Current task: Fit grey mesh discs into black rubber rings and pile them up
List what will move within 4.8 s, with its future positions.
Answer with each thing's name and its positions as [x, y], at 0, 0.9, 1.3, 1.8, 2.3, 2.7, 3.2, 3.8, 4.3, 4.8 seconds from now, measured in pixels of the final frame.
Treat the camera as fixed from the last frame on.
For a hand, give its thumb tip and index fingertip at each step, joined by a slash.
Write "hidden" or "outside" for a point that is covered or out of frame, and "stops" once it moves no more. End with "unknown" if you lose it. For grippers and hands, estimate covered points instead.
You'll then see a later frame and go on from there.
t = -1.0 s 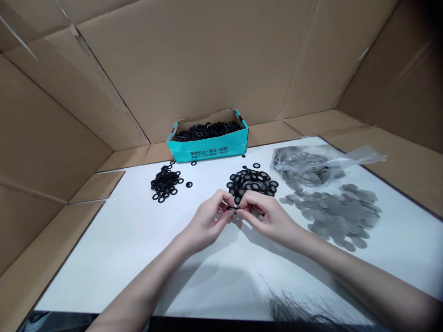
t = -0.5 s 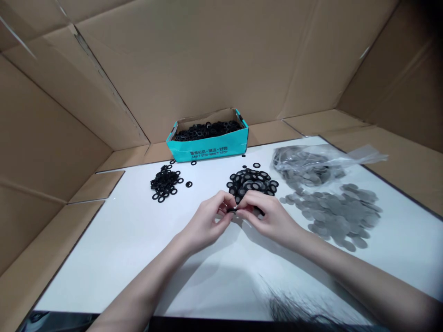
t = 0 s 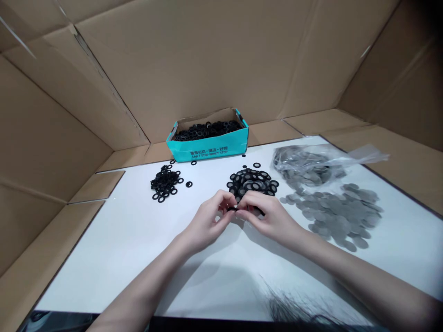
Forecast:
black rubber ring with grey mesh disc: [233, 209] [233, 210] [232, 210] [232, 211] [232, 208] [233, 210] [234, 212] [237, 213] [239, 211] [257, 184]
left hand: [233, 212]/[234, 208] [231, 213]/[234, 208] [233, 213]/[233, 209] [229, 214]/[235, 213] [232, 212]/[234, 208] [231, 213]/[237, 210] [242, 221]/[238, 200] [243, 221]/[243, 206] [236, 217]/[245, 203] [198, 184]/[202, 175]
right hand: [238, 209]/[243, 217] [239, 207]/[239, 213] [239, 209]/[245, 218] [240, 208]/[244, 218] [239, 208]/[241, 216] [240, 209]/[244, 219] [237, 205]/[244, 218] [233, 214]/[238, 219] [234, 210]/[240, 214] [256, 179]/[259, 178]

